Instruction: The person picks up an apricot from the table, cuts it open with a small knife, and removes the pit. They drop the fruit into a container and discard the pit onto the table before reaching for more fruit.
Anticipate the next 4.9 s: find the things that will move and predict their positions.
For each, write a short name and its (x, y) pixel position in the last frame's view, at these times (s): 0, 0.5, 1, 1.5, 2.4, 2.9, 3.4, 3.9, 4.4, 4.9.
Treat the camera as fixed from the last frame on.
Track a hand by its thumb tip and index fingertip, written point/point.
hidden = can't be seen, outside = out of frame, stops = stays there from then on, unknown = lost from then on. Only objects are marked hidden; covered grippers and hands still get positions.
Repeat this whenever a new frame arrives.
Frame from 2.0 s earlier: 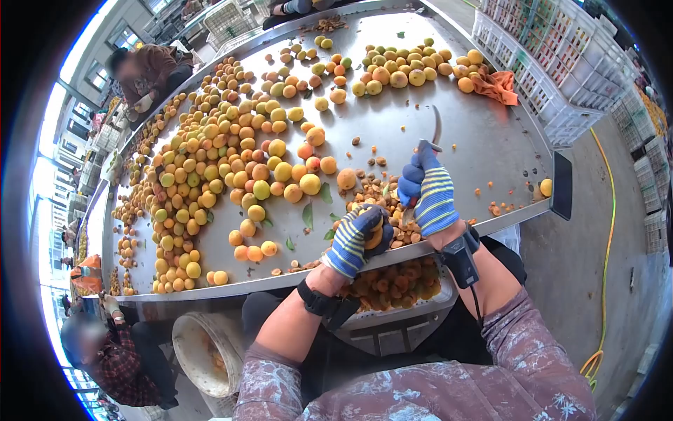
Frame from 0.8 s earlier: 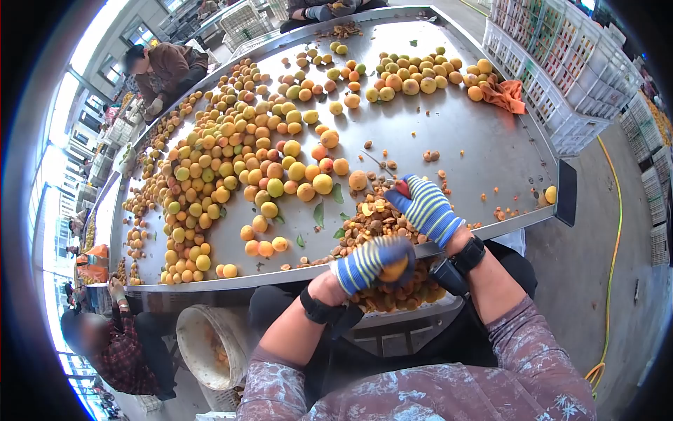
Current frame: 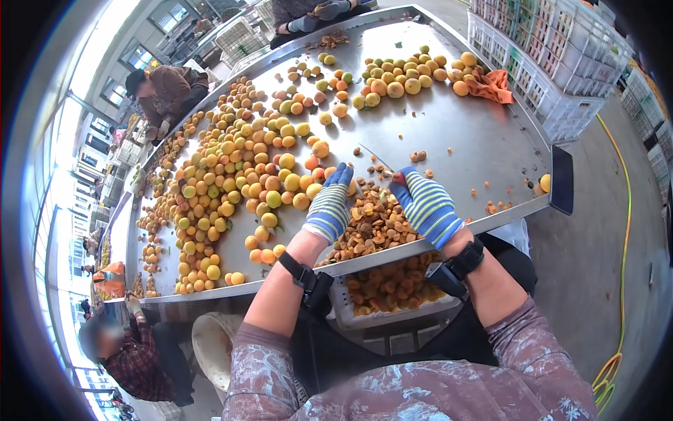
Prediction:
small curved knife with red handle: (393, 173) (380, 181) (358, 196) (359, 200) (350, 204) (358, 208) stops
orange apricot: (350, 187) (353, 194) (345, 206) (349, 210) (331, 197) (340, 201) (342, 196) stops
left hand: (350, 197)/(349, 170) (354, 204)/(351, 184) (332, 200)/(344, 193) (338, 199)/(352, 195) (316, 192)/(325, 183) (325, 195)/(335, 187) (327, 189)/(352, 183) (326, 186)/(356, 185) (327, 186)/(360, 187) (332, 185)/(358, 186)
right hand: (394, 186)/(402, 181) (382, 189)/(389, 189) (361, 205)/(362, 208) (359, 209)/(367, 207) (349, 215)/(357, 222) (356, 217)/(368, 220) (361, 215)/(372, 213) stops

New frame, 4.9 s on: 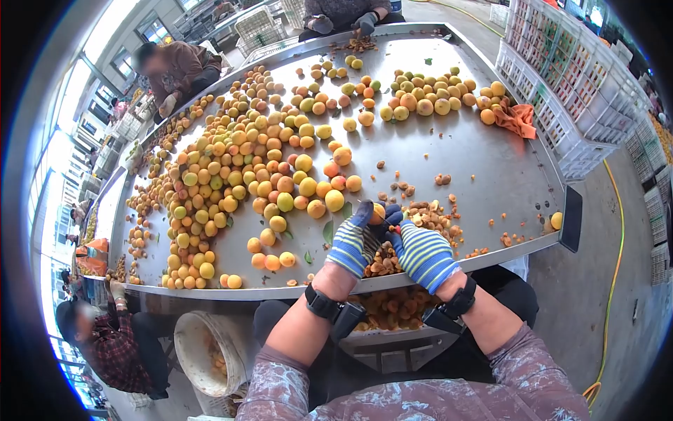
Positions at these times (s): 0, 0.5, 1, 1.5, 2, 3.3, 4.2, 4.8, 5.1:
small curved knife with red handle: (389, 225) (386, 225) (421, 191) (473, 175) (471, 174) (471, 169) (405, 192) (396, 206) (390, 210)
orange apricot: (375, 214) (383, 210) (382, 215) (421, 247) (414, 240) (400, 227) hidden hidden hidden
yellow apricot: (334, 200) (334, 200) (334, 200) (334, 200) (334, 200) (334, 200) (334, 200) (336, 205) (343, 214)
left hand: (364, 200)/(387, 204) (381, 214)/(382, 201) (377, 214)/(376, 202) (427, 250)/(429, 236) (422, 240)/(420, 227) (401, 227)/(399, 213) (404, 317)/(420, 302) (334, 216)/(338, 191) (345, 224)/(338, 206)
right hand: (394, 234)/(404, 235) (388, 232)/(385, 253) (412, 204)/(412, 206) (458, 175)/(447, 194) (457, 175)/(446, 197) (461, 168)/(454, 188) (404, 206)/(415, 204) (399, 218)/(407, 215) (393, 222)/(398, 219)

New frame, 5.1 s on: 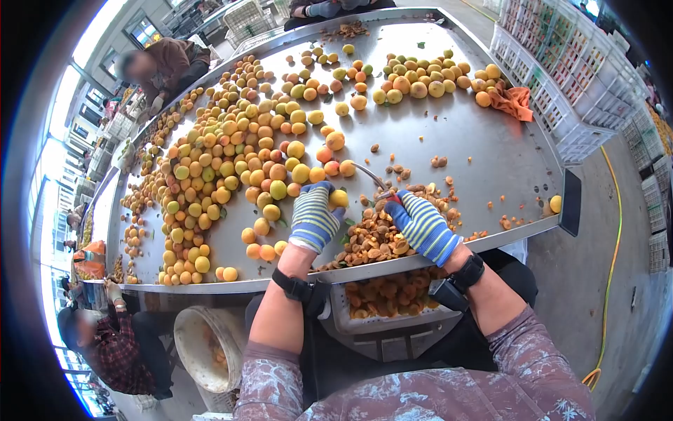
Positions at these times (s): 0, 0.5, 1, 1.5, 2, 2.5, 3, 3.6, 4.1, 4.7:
small curved knife with red handle: (386, 193) (385, 196) (388, 203) (376, 205) (380, 209) stops
yellow apricot: (338, 199) (362, 205) (368, 211) (363, 202) (359, 199) (364, 201) (361, 202) (365, 201) stops
left hand: (340, 209)/(332, 191) (359, 203)/(365, 186) (367, 210)/(371, 194) (354, 201)/(364, 186) (349, 197)/(360, 188) (358, 198)/(365, 183) (368, 203)/(361, 175) (370, 199)/(363, 178) (369, 199)/(370, 187) (367, 194)/(372, 190)
right hand: (389, 205)/(395, 202) (388, 206)/(387, 207) (386, 212)/(390, 215) (390, 202)/(397, 234) (384, 218)/(385, 226) (382, 223)/(393, 228) (381, 223)/(389, 223) (387, 221)/(395, 221) (387, 223)/(398, 221) (379, 221)/(382, 224)

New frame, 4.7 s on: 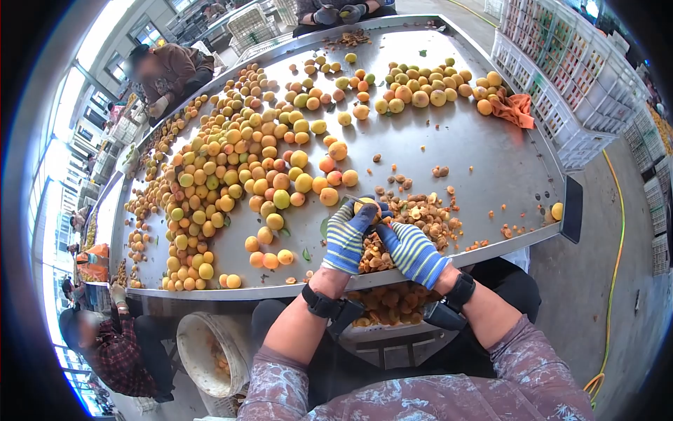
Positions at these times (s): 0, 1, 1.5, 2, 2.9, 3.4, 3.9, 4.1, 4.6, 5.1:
small curved knife with red handle: (385, 219) (402, 202) (409, 191) (411, 190) (433, 176) (435, 174) (431, 180) (414, 163) (379, 227) (387, 197)
yellow apricot: (366, 208) (389, 217) (394, 218) (377, 220) (402, 254) (395, 249) (392, 244) (379, 232) hidden hidden
left hand: (368, 205)/(373, 201) (385, 217)/(392, 201) (405, 243)/(401, 204) (373, 221)/(370, 190) (382, 216)/(407, 230) (384, 221)/(393, 227) (373, 206)/(396, 218) (354, 197)/(386, 216) (383, 212)/(381, 219) (411, 295)/(414, 300)
right hand: (380, 232)/(384, 235) (392, 225)/(406, 206) (402, 206)/(408, 207) (409, 197)/(415, 201) (417, 178)/(406, 198) (428, 169)/(424, 197) (422, 170)/(418, 192) (403, 169)/(401, 189) (377, 234)/(379, 215) (386, 211)/(397, 198)

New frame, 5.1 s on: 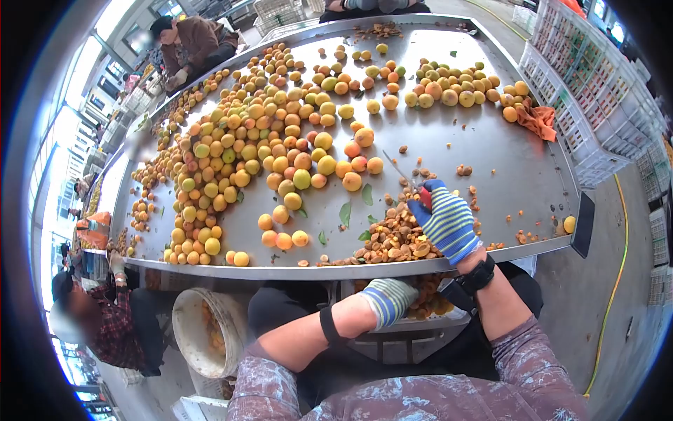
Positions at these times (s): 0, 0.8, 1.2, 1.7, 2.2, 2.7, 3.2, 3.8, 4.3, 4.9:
small curved knife with red handle: (416, 187) (408, 202) (419, 185) (417, 188) (416, 195) (405, 202) (428, 205) (410, 211) (411, 216) (414, 216)
orange apricot: (352, 181) (372, 195) (385, 204) (396, 201) (396, 204) (397, 204) (389, 199) (390, 198) (392, 201) (384, 195)
left hand: (428, 289)/(430, 295) (364, 198)/(361, 190) (372, 192)/(395, 194) (382, 198)/(399, 186) (392, 203)/(400, 190) (405, 208)/(410, 202) (398, 207)/(405, 206) (382, 196)/(389, 183) (391, 201)/(390, 183) (379, 201)/(393, 198)
right hand: (414, 201)/(426, 190) (415, 214)/(418, 210) (422, 193)/(415, 199) (419, 200)/(414, 201) (415, 206)/(421, 204) (403, 212)/(403, 212) (430, 203)/(429, 224) (412, 218)/(415, 222) (410, 225)/(418, 229) (412, 227)/(410, 228)

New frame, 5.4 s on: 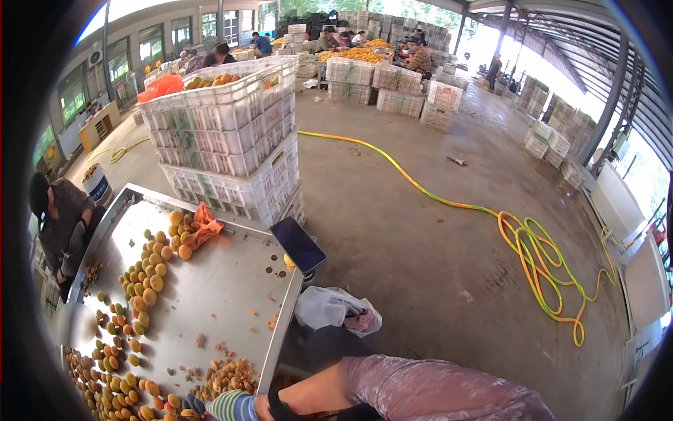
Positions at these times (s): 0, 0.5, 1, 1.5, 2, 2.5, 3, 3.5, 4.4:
left hand: (191, 417)/(190, 403) outside/(187, 400) outside/(184, 409) outside/(183, 408) (182, 420)/(189, 409) (184, 420)/(187, 412) (186, 419)/(163, 410) outside/(172, 408) (215, 407)/(215, 404)
right hand: outside/(222, 416) (208, 418)/(211, 410) outside/(217, 415) outside/(219, 414) outside/(212, 413) outside outside/(217, 415) (203, 419)/(214, 419) outside/(205, 411)

